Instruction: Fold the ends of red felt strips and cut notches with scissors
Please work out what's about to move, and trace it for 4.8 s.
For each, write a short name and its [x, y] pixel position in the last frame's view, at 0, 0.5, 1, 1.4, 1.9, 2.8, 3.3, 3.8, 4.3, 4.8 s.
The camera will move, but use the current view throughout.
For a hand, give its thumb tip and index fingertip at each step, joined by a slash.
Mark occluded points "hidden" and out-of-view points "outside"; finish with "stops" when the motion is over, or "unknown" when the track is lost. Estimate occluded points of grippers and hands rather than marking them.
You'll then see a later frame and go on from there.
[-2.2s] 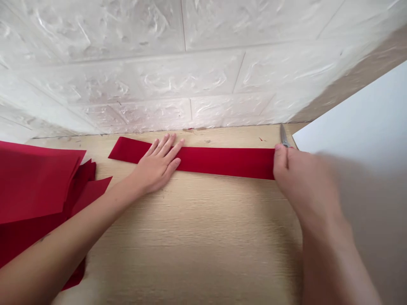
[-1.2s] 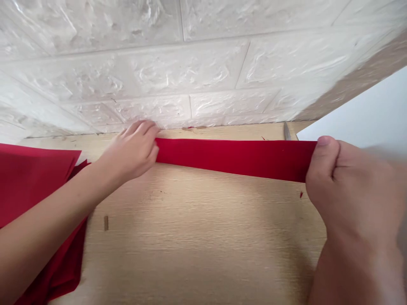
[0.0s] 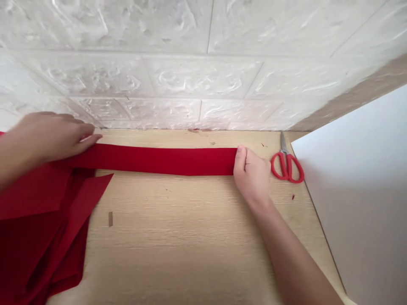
long red felt strip: [156, 160] [143, 160] [161, 158] [160, 158] [158, 158] [157, 160] [153, 146] [151, 141] [152, 143] [152, 145]
red-handled scissors: [286, 158] [286, 158] [286, 158] [286, 158] [286, 158] [277, 157] [258, 181] [232, 173] stops
right hand: [240, 148]/[242, 166] [236, 149]/[230, 160] [252, 149]/[238, 163] [243, 152]/[239, 158] [243, 151]/[239, 159] [276, 166]/[288, 160] [263, 205]/[242, 166] [226, 185]/[223, 162] [223, 171]/[221, 163] [224, 171]/[219, 163]

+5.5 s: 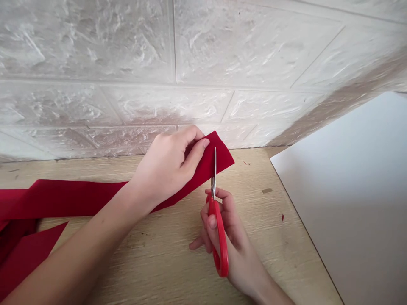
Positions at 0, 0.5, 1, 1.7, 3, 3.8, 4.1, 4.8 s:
long red felt strip: [114, 191] [116, 192] [115, 190] [119, 193] [122, 194] [124, 195] stops
red-handled scissors: [215, 208] [216, 209] [213, 206] [217, 206] [219, 203] [221, 203] [221, 203] [228, 204]
left hand: [204, 142]/[201, 154] [206, 144]/[204, 155] [202, 142]/[199, 154] [208, 150]/[204, 162] [212, 156]/[207, 170] [213, 161]/[207, 174] [213, 160]/[208, 173] [217, 166]/[212, 176]
right hand: [203, 215]/[203, 197] [207, 209]/[203, 197] [201, 208]/[200, 198] [207, 203]/[203, 198] [206, 203]/[204, 196] [209, 202]/[205, 194] [208, 204]/[206, 196] [216, 197]/[214, 207]

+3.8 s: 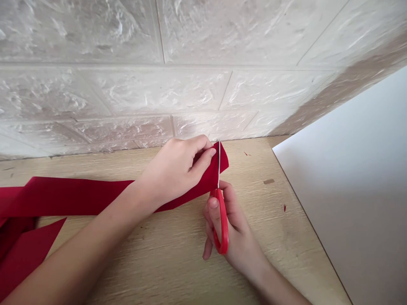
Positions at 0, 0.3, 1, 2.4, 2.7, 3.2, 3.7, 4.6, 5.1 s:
red-handled scissors: [219, 195] [219, 195] [226, 196] [223, 195] [222, 193] [220, 193] [223, 197] [223, 194] [255, 178]
left hand: [211, 151]/[204, 165] [210, 150]/[205, 164] [215, 157]/[210, 167] [211, 158]/[207, 170] [210, 158]/[205, 171] [208, 159]/[204, 170] [209, 160]/[206, 172] stops
right hand: [207, 194]/[203, 187] [205, 197]/[204, 189] [214, 189]/[213, 199] [209, 193]/[208, 196] [206, 196]/[204, 190] [202, 198]/[203, 192] [213, 194]/[206, 199] [211, 192]/[206, 198] [243, 177]/[233, 179]

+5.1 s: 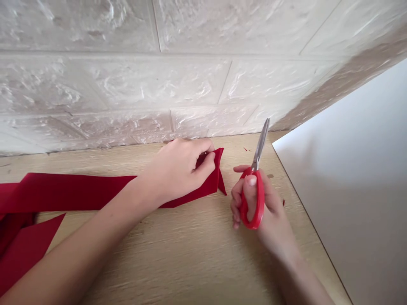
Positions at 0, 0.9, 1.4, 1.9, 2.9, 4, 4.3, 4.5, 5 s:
long red felt strip: [117, 186] [115, 187] [118, 187] [120, 187] [120, 187] [120, 197] stops
red-handled scissors: [254, 172] [250, 172] [264, 178] [264, 181] [265, 186] [232, 196] [230, 195] [230, 196] [227, 198]
left hand: [210, 155]/[204, 168] [225, 157]/[222, 164] [226, 159]/[222, 163] [222, 158]/[221, 162] [225, 153]/[218, 157] [219, 147]/[218, 157] [218, 147]/[216, 156] [219, 148]/[216, 157] [216, 146]/[212, 156]
right hand: [242, 171]/[232, 174] [227, 180]/[233, 166] [220, 184]/[237, 168] [219, 186]/[237, 169] [219, 190]/[235, 175] [217, 194]/[209, 187] [214, 193]/[208, 190] [214, 194]/[210, 194] [213, 198]/[211, 204]

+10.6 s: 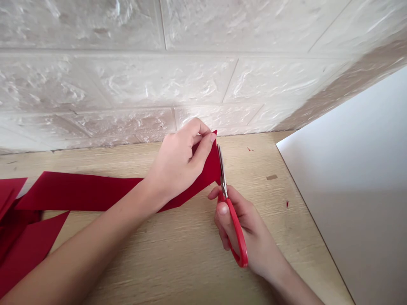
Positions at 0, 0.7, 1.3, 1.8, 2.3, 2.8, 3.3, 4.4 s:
long red felt strip: [123, 188] [127, 195] stops
red-handled scissors: [227, 202] [273, 183] [263, 185] [261, 187] [244, 195] [235, 203] stops
left hand: [211, 136]/[208, 147] [227, 151]/[226, 159] [227, 153]/[228, 162] [229, 157]/[228, 165] [229, 154]/[229, 161] [230, 152]/[227, 164] [229, 152]/[226, 164] [226, 150]/[226, 159]
right hand: [214, 201]/[210, 204] [226, 186]/[245, 180] [221, 189]/[239, 183] [219, 190]/[236, 184] [218, 196]/[223, 190] [214, 202]/[216, 197] [218, 197]/[212, 197] [218, 199]/[210, 197]

